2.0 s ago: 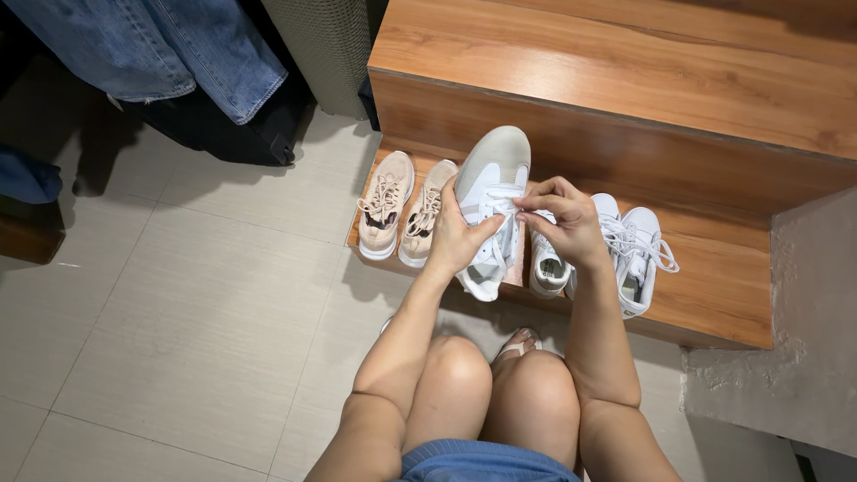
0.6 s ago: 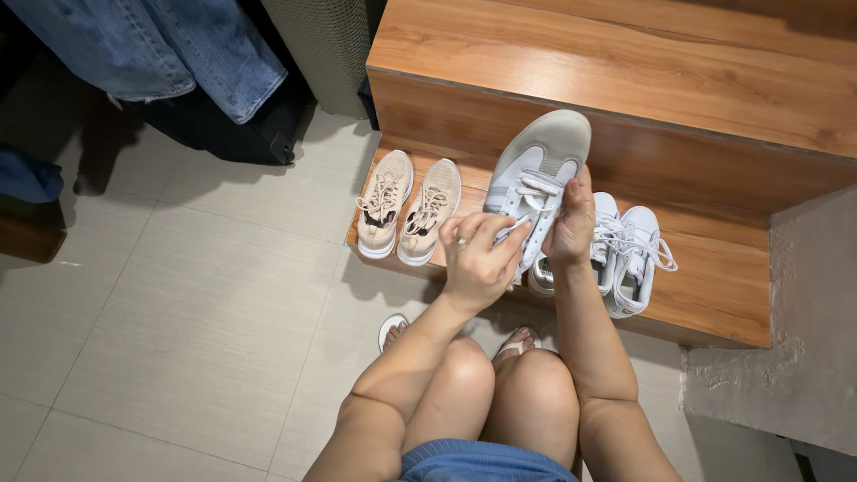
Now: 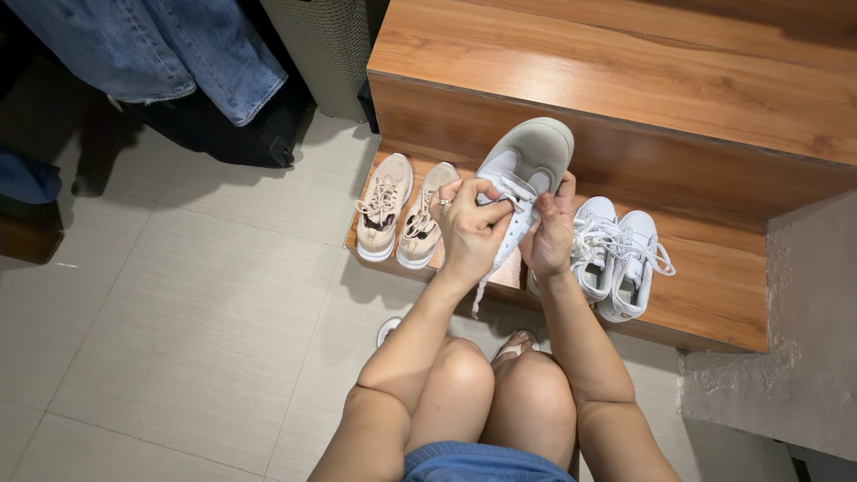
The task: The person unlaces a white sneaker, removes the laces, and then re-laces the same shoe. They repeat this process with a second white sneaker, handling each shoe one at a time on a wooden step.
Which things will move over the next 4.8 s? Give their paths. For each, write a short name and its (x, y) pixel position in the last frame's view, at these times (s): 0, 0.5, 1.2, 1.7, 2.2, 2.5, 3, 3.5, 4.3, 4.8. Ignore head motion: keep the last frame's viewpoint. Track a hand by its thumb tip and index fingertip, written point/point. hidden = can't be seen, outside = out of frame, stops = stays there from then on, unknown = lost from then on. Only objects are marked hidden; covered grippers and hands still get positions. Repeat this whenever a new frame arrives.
white sneaker with grey toe: (524, 181) (529, 184) (495, 202) (498, 200) (505, 193) (493, 189) (496, 191) (488, 188) (533, 191) (543, 196)
white shoelace: (514, 195) (521, 196) (507, 199) (509, 213) (525, 205) (514, 203) (518, 208) (505, 202) (529, 204) (531, 205)
left hand: (513, 219)/(515, 211) (517, 226)/(515, 217) (497, 218)/(465, 177) (504, 225)/(462, 182) (521, 230)/(464, 188) (515, 221)/(454, 191) (517, 223)/(455, 192) (507, 217)/(468, 197) (525, 223)/(508, 210) (508, 215)/(498, 212)
right hand: (547, 196)/(547, 172) (558, 193)/(559, 167) (524, 215)/(532, 194) (525, 231)/(530, 218) (538, 203)/(547, 202) (532, 207)/(535, 209) (537, 208)/(542, 205) (522, 215)/(539, 210) (573, 190)/(552, 176) (583, 187)/(567, 173)

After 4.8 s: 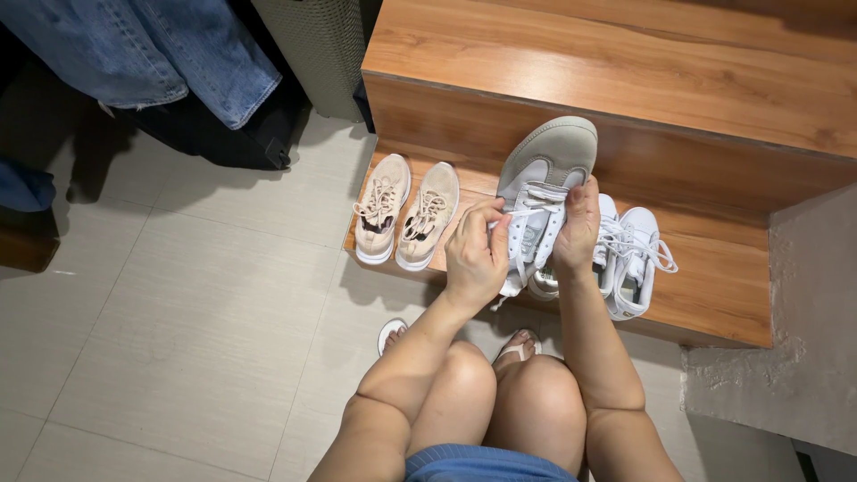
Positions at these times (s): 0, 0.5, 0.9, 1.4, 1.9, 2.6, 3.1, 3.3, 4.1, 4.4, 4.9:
white sneaker with grey toe: (542, 197) (531, 197) (522, 197) (529, 188) (533, 184) (531, 181) (536, 181) (540, 182) (492, 203) (493, 220) (516, 254)
white shoelace: (530, 206) (528, 204) (519, 203) (520, 196) (521, 189) (514, 188) (516, 190) (522, 196) (507, 228) (504, 226) (518, 224)
left hand: (507, 216)/(497, 214) (537, 238)/(496, 178) (515, 225)/(494, 184) (501, 220)/(475, 201) (498, 230)/(484, 234) (484, 218)/(487, 219) (490, 225)/(491, 217) (475, 218)/(485, 204) (511, 232)/(504, 215) (517, 234)/(501, 230) (522, 266)/(513, 247)
right hand: (582, 187)/(566, 173) (572, 183)/(551, 173) (554, 183)/(535, 181) (567, 185)/(547, 174) (568, 189)/(558, 177) (570, 195)/(570, 170) (573, 195)/(574, 174) (581, 194)/(575, 170) (503, 223)/(504, 212) (507, 226)/(518, 218) (526, 210)/(524, 201)

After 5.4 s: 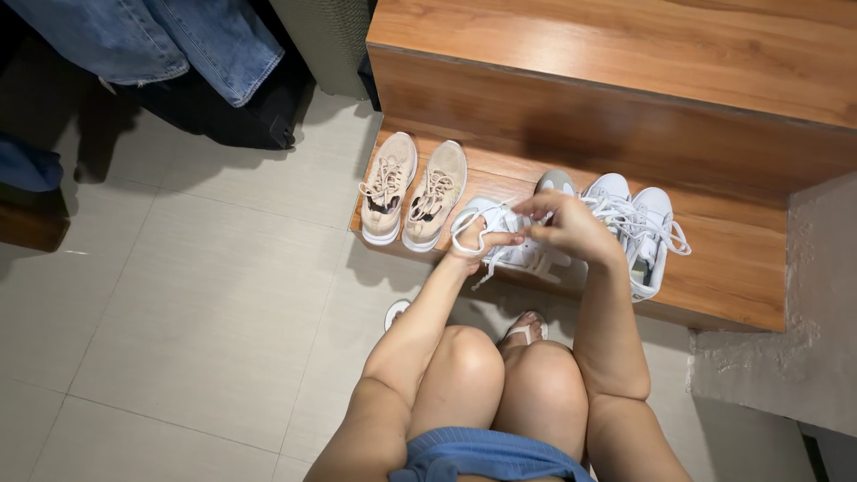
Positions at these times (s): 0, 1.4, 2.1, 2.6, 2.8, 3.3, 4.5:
white sneaker with grey toe: (522, 248) (516, 254) (518, 251) (512, 265) (505, 268) (504, 267) (477, 179)
white shoelace: (503, 234) (505, 243) (509, 228) (522, 226) (538, 218) (573, 213) (498, 205)
left hand: (516, 244)/(515, 225) (516, 250)/(508, 235) (515, 253)/(509, 234) (515, 268)/(509, 252) (510, 267)/(495, 256) (510, 266)/(487, 253) (473, 195)/(463, 174)
right hand: (525, 236)/(518, 215) (503, 228)/(507, 213) (514, 203)/(511, 194) (543, 194)/(552, 177) (564, 200)/(573, 183) (618, 173)/(619, 158) (517, 187)/(522, 188)

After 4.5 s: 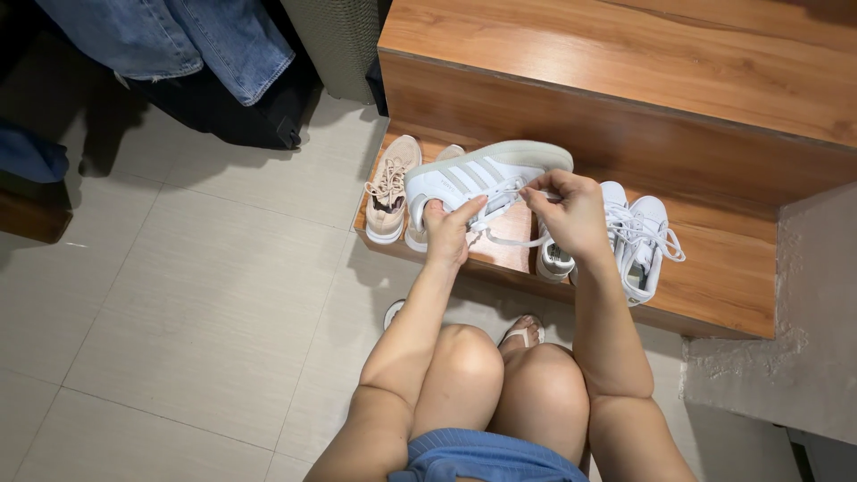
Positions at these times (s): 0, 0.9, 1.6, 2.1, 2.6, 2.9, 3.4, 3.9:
white sneaker with grey toe: (485, 182) (483, 226) (484, 230) stops
white shoelace: (506, 208) (506, 230) (506, 235) (506, 236) (504, 237) (507, 233) (501, 226) (503, 234)
left hand: (481, 198)/(471, 177) (489, 231)/(477, 217) (494, 226)/(478, 223) (496, 227)/(481, 223) (496, 230)/(483, 226) (501, 248)/(487, 247) (507, 238)/(501, 241) (489, 229)/(487, 236)
right hand: (525, 190)/(530, 191) (513, 209)/(512, 210) (509, 213)/(514, 208) (507, 212)/(514, 207) (504, 218)/(512, 213) (501, 217)/(508, 206) stops

